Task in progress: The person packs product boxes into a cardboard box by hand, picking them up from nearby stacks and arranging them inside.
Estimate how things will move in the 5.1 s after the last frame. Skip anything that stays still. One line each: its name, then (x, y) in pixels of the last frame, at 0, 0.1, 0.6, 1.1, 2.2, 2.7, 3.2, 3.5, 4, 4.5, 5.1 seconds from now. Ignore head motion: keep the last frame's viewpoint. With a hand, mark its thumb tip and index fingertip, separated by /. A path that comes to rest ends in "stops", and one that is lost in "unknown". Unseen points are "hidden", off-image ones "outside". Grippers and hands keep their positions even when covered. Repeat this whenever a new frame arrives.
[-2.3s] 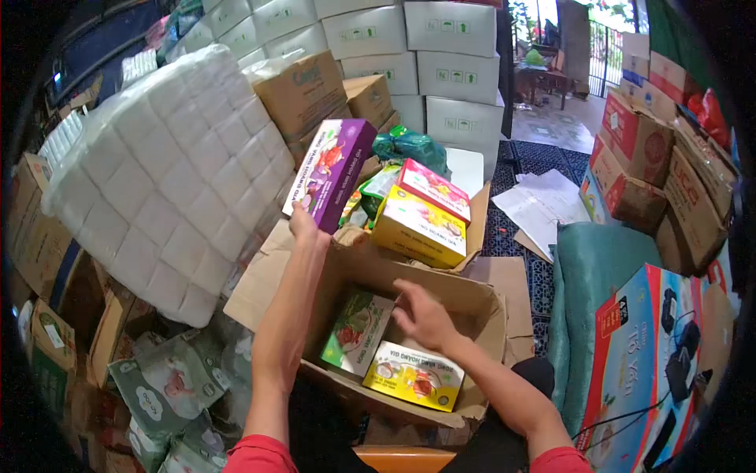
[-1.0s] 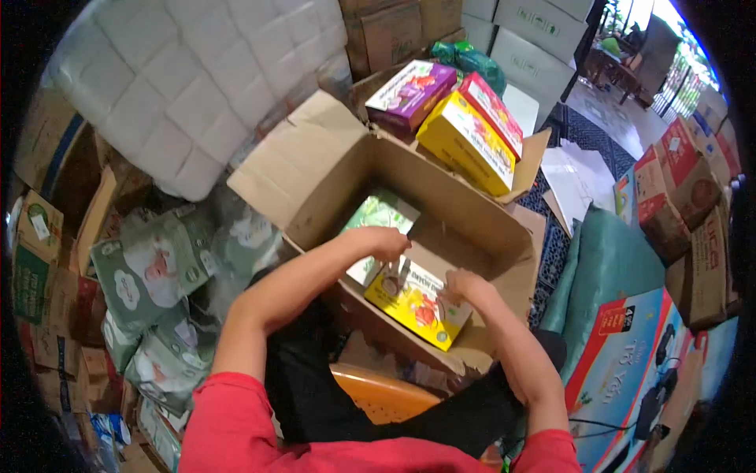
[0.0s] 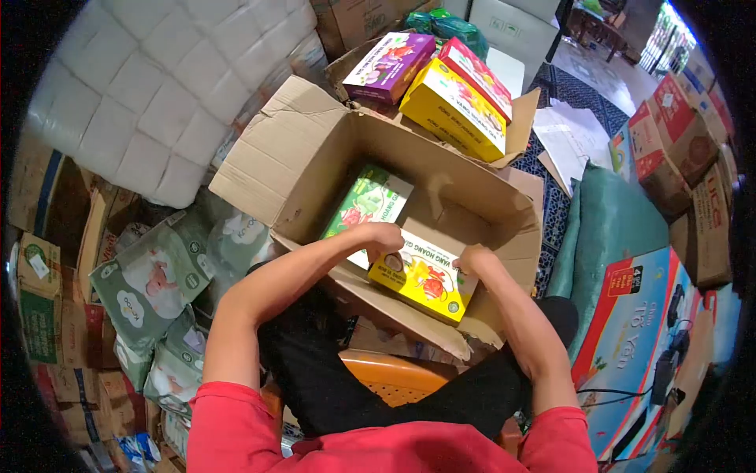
yellow product box: (423, 277) (423, 277) (426, 276) (449, 250) (484, 61) (493, 79) stops
left hand: (379, 255)/(379, 249) (384, 256)/(381, 254) (397, 269)/(388, 258) (406, 227)/(394, 230) (454, 26)/(446, 31) (475, 45)/(455, 42) (472, 51)/(453, 49) (476, 48)/(452, 45) (421, 116)/(414, 115) (350, 227)/(335, 224) (364, 219)/(354, 225)
right hand: (455, 268)/(462, 263) (456, 267)/(460, 263) (452, 267)/(459, 264) (485, 230)/(508, 237) (476, 177)/(503, 146) (450, 199)/(459, 151) (433, 211)/(423, 162) (433, 212)/(422, 164) (431, 235)/(432, 224) (404, 226)/(423, 192) (402, 214)/(415, 203)

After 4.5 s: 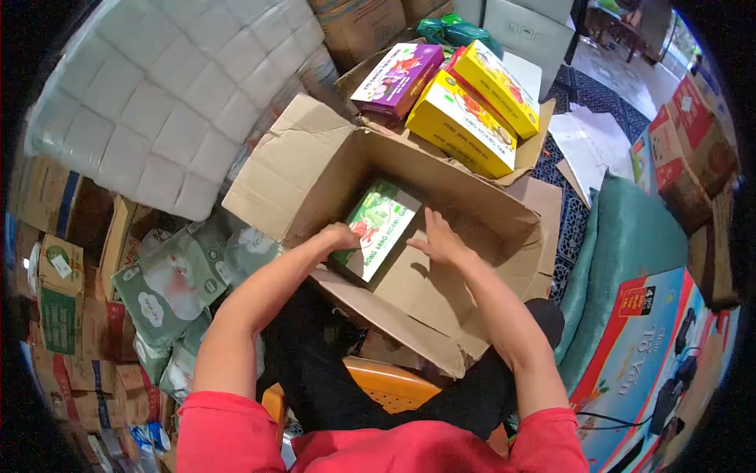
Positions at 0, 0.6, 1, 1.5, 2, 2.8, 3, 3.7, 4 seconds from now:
green product box: (377, 228) (379, 233) (383, 225) (400, 198) (466, 99) (490, 119) (482, 120) stops
left hand: (359, 241)/(346, 237) (370, 235)/(362, 240) (366, 227)/(360, 232) (331, 237)/(311, 211) (403, 46)/(405, 49) (442, 66)/(434, 66) (448, 78)/(432, 72) (410, 110)/(406, 106) (436, 247)/(434, 241)
right hand: (409, 243)/(430, 208) (408, 230)/(423, 218) (411, 207)/(435, 202) (483, 199)/(472, 192) (493, 169)/(501, 157) (510, 175)/(518, 161) (506, 182)/(517, 168) (489, 191)/(502, 175) (405, 308)/(411, 296)

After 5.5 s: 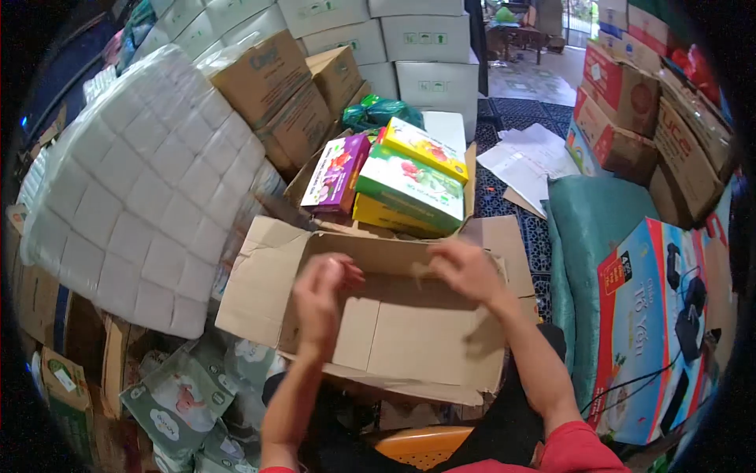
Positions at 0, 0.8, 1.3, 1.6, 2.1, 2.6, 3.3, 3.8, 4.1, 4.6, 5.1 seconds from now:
yellow product box: (425, 149) (425, 149) (425, 149) (425, 149) (425, 149) (425, 149) (425, 149) (428, 154) (435, 151) (382, 219) (373, 335)
green product box: (410, 189) (416, 175) (377, 281) (384, 318) (424, 300) (438, 297) stops
left hand: (338, 262)/(349, 263) (365, 162)/(362, 163) (303, 259)/(319, 263) (339, 279)/(338, 293) (385, 286)/(382, 290) (401, 290)/(395, 292) (390, 171)/(387, 177) (392, 139)/(377, 139) (391, 137)/(381, 138) (306, 234)/(303, 223) (338, 312)/(325, 317)
right hand: (437, 264)/(436, 250) (453, 220)/(461, 213) (425, 278)/(445, 265) (408, 316)/(404, 326) (430, 306)/(463, 288) (415, 317)/(431, 314) (398, 314)/(392, 304) (454, 206)/(449, 204) (472, 199)/(464, 197) (432, 238)/(439, 215) (400, 341)/(401, 348)

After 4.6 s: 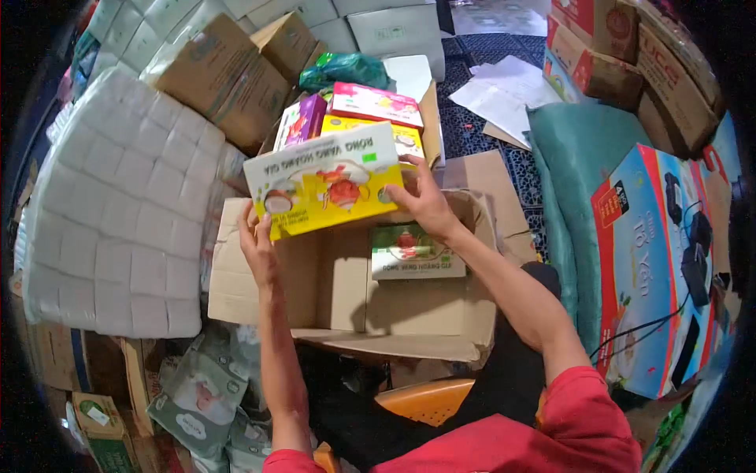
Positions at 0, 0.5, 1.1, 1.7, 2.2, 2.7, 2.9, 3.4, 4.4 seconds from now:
yellow product box: (325, 180) (359, 296) (388, 306) (419, 307) stops
yellow product box: (396, 137) (396, 137) (396, 137) (396, 137) (373, 148) (351, 147) (323, 150) (330, 274) (346, 280)
left hand: (259, 211)/(257, 200) (318, 280)/(307, 287) (358, 307)/(357, 312) (387, 312)/(386, 311) (334, 139)/(307, 150) (301, 153)/(291, 148) (258, 167)/(249, 158) (310, 223)/(310, 218) (334, 243)/(326, 246)
right hand: (389, 188)/(397, 162) (384, 299)/(388, 306) (413, 326)/(424, 304) (430, 318)/(433, 317) (379, 290)/(386, 280) (391, 175)/(417, 152) (398, 167)/(406, 158) (346, 291)/(350, 307) (344, 316)/(357, 321)

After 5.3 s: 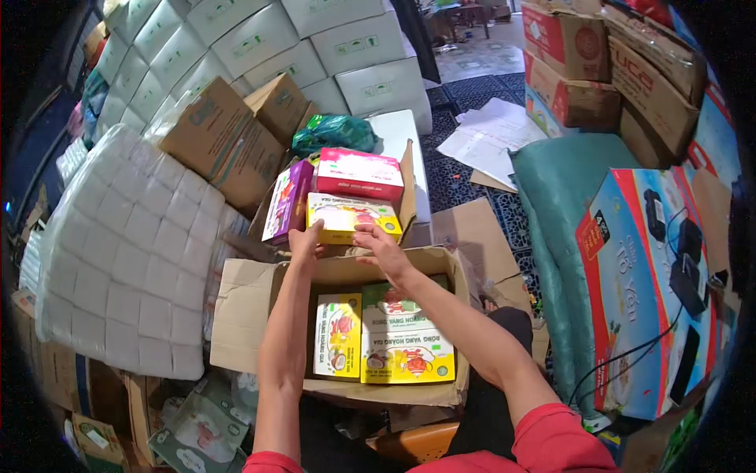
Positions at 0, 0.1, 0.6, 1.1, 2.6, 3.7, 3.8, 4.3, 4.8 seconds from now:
yellow product box: (353, 219) (350, 220) (285, 248) (215, 345) (358, 318) (365, 316) (357, 319) (353, 325) (287, 365)
left hand: (321, 221)/(318, 227) (319, 218)/(317, 223) (269, 265)/(255, 252) (250, 301)/(255, 296) (365, 307)/(350, 312) (375, 316)/(363, 302) (371, 313)/(358, 296) (362, 317)/(355, 298) (252, 230)/(253, 229)
right hand: (359, 234)/(355, 230) (362, 228)/(360, 221) (361, 238)/(379, 219) (360, 287)/(384, 270) (412, 297)/(443, 268) (414, 314)/(431, 301) (413, 322)/(425, 310) (417, 331)/(420, 322) (369, 321)/(372, 307)

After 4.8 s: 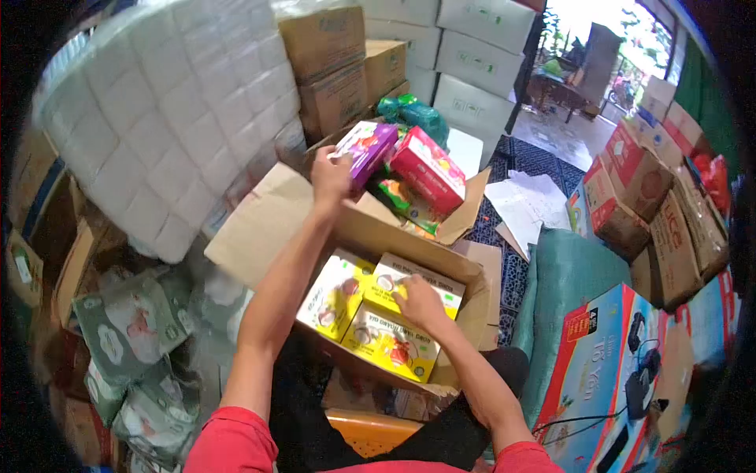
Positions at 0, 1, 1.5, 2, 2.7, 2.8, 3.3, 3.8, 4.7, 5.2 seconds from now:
purple product box: (364, 151) (357, 147) (366, 263) (345, 310) (373, 334) (380, 338) (396, 344) (394, 342) (403, 343) (403, 343)
red and pink product box: (428, 169) (428, 169) (428, 169) (428, 169) (428, 169) (428, 169) (428, 169) (428, 169) (431, 170) (390, 202)
left hand: (343, 153)/(339, 153) (318, 157)/(323, 154) (332, 223)/(335, 211) (329, 272)/(319, 263) (341, 316)/(343, 314) (346, 318)/(351, 316) (347, 325)/(357, 321) (365, 318)/(360, 313) (406, 141)/(395, 147) (315, 189)/(328, 181)
right hand: (396, 295)/(401, 284) (419, 250)/(420, 232) (421, 267)/(424, 263) (384, 320)/(382, 327) (420, 330)/(428, 344) (426, 332)/(434, 340) (430, 330)/(436, 332) (418, 346)/(419, 341) (402, 293)/(405, 290) (474, 234)/(437, 224)

